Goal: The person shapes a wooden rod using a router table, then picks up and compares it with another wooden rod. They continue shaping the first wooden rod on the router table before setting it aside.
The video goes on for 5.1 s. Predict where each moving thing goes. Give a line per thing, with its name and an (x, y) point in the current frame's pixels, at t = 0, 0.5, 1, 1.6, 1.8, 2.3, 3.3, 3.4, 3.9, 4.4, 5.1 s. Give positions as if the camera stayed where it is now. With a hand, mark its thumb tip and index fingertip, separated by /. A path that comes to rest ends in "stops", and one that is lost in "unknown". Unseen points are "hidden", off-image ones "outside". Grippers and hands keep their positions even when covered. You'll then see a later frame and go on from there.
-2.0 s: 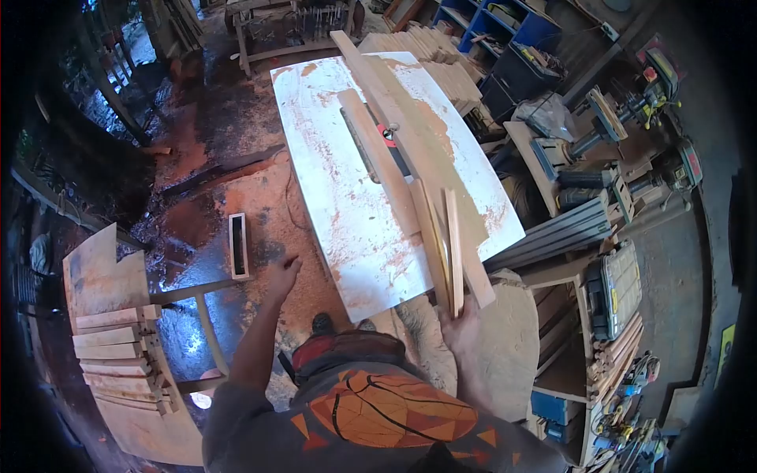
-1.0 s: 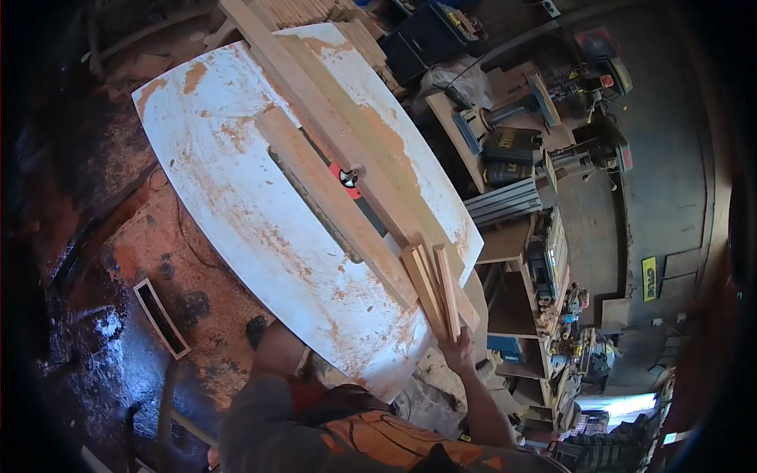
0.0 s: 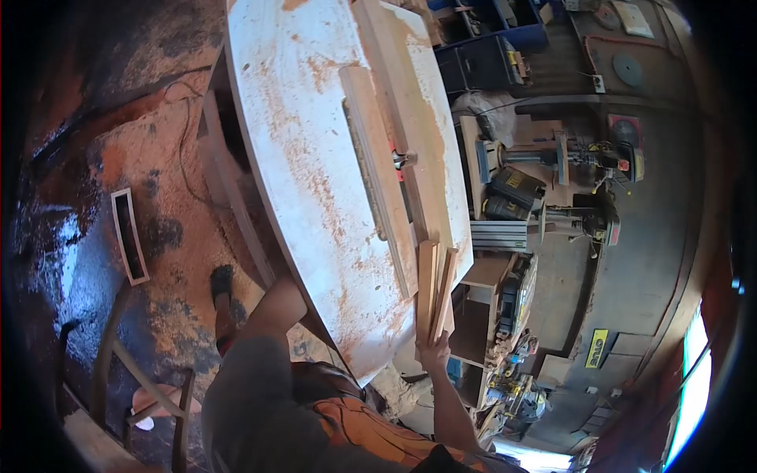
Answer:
yellowish wooden rod: (427, 293) (424, 294) (423, 294) (438, 330) (438, 326) (447, 330) (437, 301) (437, 302) (439, 306) (433, 283) (430, 262)
pinkish grooved wooden rod: (444, 296) (444, 296) (438, 298) (457, 325) (457, 331) (467, 354) (474, 339) (471, 342) (470, 337) (474, 361) (475, 350)
right hand: (418, 342)/(437, 334) (416, 342)/(437, 334) (419, 343)/(436, 334) (450, 349)/(435, 344) (453, 349)/(439, 348) (452, 360)/(448, 356) (464, 369)/(459, 356) (459, 373)/(455, 362) (457, 381)/(469, 362) (483, 387)/(489, 375) (485, 378)/(492, 366)

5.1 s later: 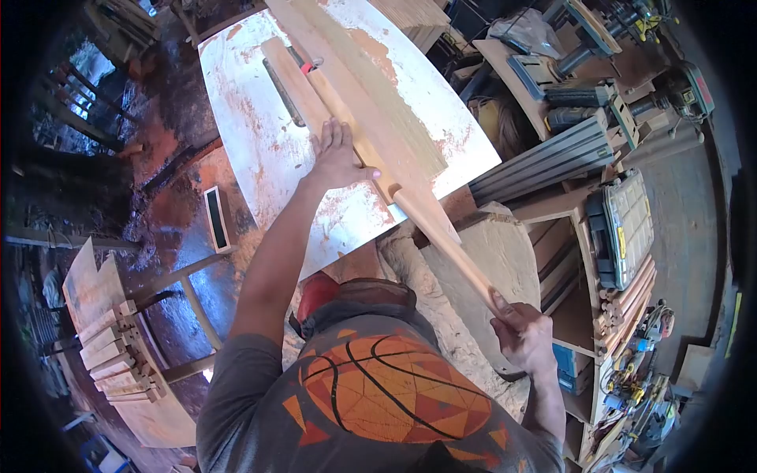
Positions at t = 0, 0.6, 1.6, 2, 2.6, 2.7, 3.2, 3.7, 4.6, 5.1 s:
yellowish wooden rod: (352, 132) hidden (325, 90) (317, 80) (304, 62) (304, 62) (297, 51) (290, 43) (283, 28) (278, 30)
pinkish grooved wooden rod: (452, 252) (443, 234) (411, 184) (397, 164) (361, 126) (357, 122) (343, 94) (330, 75) (350, 33) (444, 254)
right hand: (499, 324)/(497, 291) (483, 304)/(479, 268) (460, 256)/(450, 216) (442, 229)/(432, 191) (402, 183)/(392, 149) (396, 176)/(388, 143) (380, 143)/(376, 117) (361, 119)/(357, 94) (327, 93)/(347, 59) (357, 333)/(398, 329)

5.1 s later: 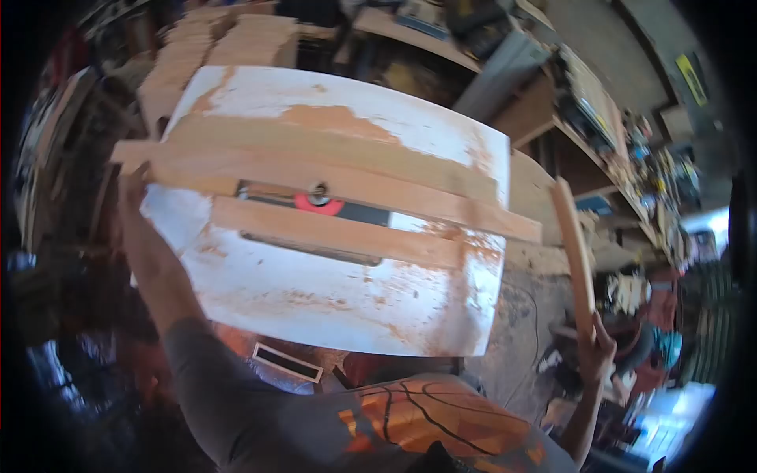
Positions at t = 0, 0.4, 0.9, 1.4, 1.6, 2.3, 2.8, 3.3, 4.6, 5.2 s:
yellowish wooden rod: (177, 177) (128, 176) (263, 252) (494, 262) (491, 254) (465, 238) (457, 234) (451, 232) hidden hidden
pinkish grooved wooden rod: (577, 258) (580, 250) (485, 247) (550, 255) (567, 252) (564, 242) (564, 259) (565, 257) (556, 249) (546, 245)
left hand: (146, 163)/(145, 158) (94, 162)/(91, 163) (243, 254)/(240, 215) (528, 279)/(541, 263) (523, 274)/(535, 261) (501, 258)/(513, 238) (477, 241)/(433, 221) (470, 239)/(416, 228) unknown
right hand: (584, 334)/(595, 313) (585, 323)/(598, 301) (543, 286)/(540, 266) (584, 294)/(585, 279) (589, 295)/(592, 279) (584, 284)/(588, 269) (597, 286)/(598, 272) (599, 276)/(599, 265) (598, 265)/(594, 256) (592, 263)/(587, 251)

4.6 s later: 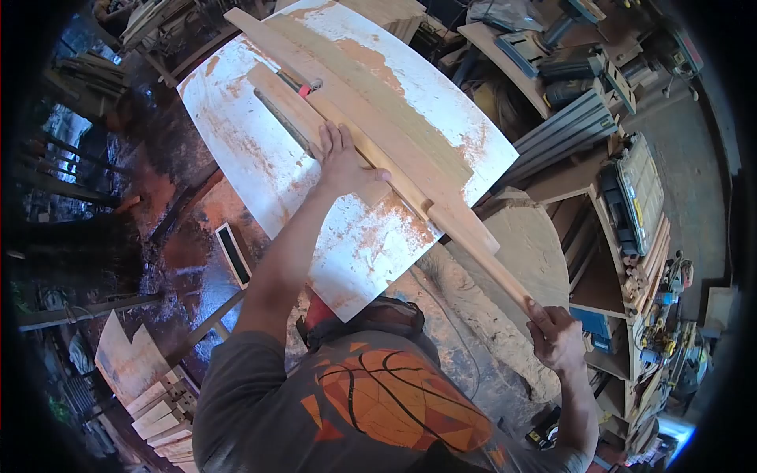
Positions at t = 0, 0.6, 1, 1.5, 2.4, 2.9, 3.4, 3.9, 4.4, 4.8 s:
yellowish wooden rod: hidden hidden hidden hidden hidden (309, 93) (298, 83) (286, 74) (276, 65) (268, 59)
pinkish grooved wooden rod: (487, 260) (473, 239) (459, 222) (454, 214) (428, 185) (405, 165) (383, 143) (360, 120) (341, 106) (320, 90)
right hand: (534, 326)/(531, 300) (525, 310)/(521, 279) (511, 296)/(504, 260) (508, 284)/(501, 251) (486, 255)/(476, 220) (466, 230)/(451, 195) (444, 204)/(430, 174) (419, 184)/(400, 146) (396, 165)/(379, 131) (364, 136)/(352, 110)

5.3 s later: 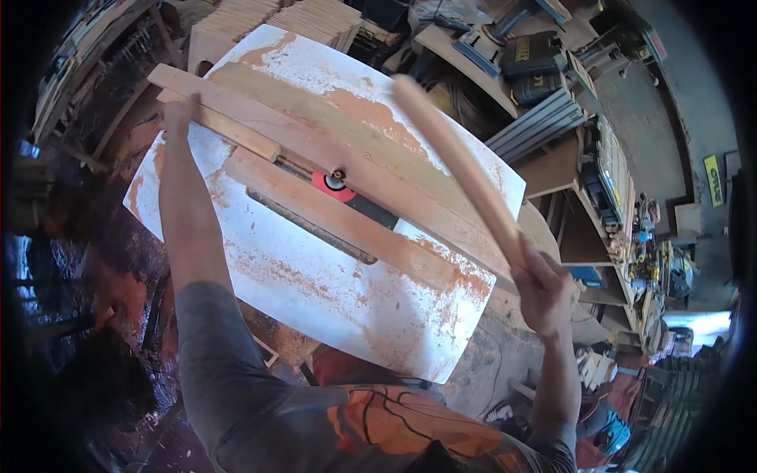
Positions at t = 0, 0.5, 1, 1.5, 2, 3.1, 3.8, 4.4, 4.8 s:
yellowish wooden rod: (216, 122) (173, 109) (137, 362) (511, 348) (515, 334) (497, 287) (471, 274) (451, 255) (453, 258)
pinkish grooved wooden rod: (464, 171) (528, 234) (513, 225) (554, 295) (553, 298) (555, 244) (521, 242) (554, 314) (556, 312)
left hand: (196, 94)/(167, 107) (115, 73)/(120, 67) unknown
right hand: (519, 268)/(523, 235) (534, 329)/(547, 305) (531, 311)/(540, 287) (545, 370)/(554, 320) (536, 385)/(555, 342) (539, 311)/(552, 285) (519, 299)/(534, 280) (582, 345)/(582, 332) (589, 339)/(588, 330)

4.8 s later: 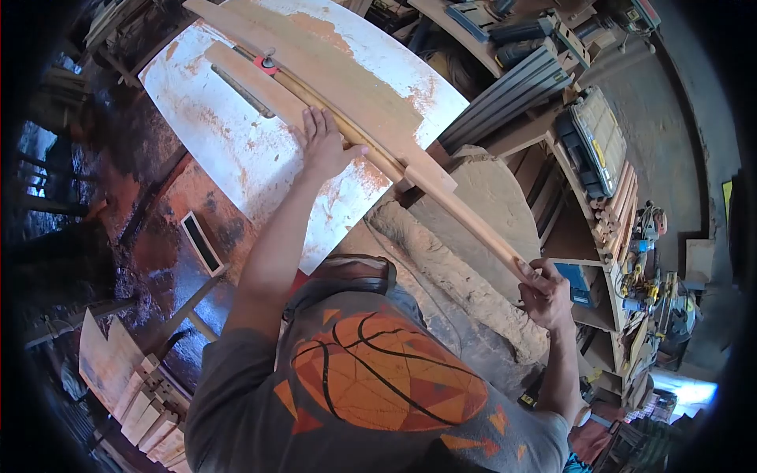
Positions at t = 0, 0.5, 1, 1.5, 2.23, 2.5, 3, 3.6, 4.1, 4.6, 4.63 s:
yellowish wooden rod: (339, 122) (331, 115) (323, 108) (315, 102) (296, 85) (289, 79) (276, 70) (261, 60) (251, 54) (239, 48) (239, 47)
pinkish grooved wooden rod: (470, 221) (468, 216) (454, 200) (438, 181) (410, 156) (398, 145) (375, 123) (344, 100) (324, 87) (302, 73) (302, 73)
right hand: (527, 288)/(520, 261) (527, 280)/(518, 255) (516, 267)/(506, 240) (506, 245)/(492, 213) (481, 219)/(464, 186) (470, 210)/(450, 172) (446, 182)/(425, 148) (410, 150)/(388, 119) (382, 130)/(364, 102) (352, 110)/(338, 85) (352, 110)/(337, 85)

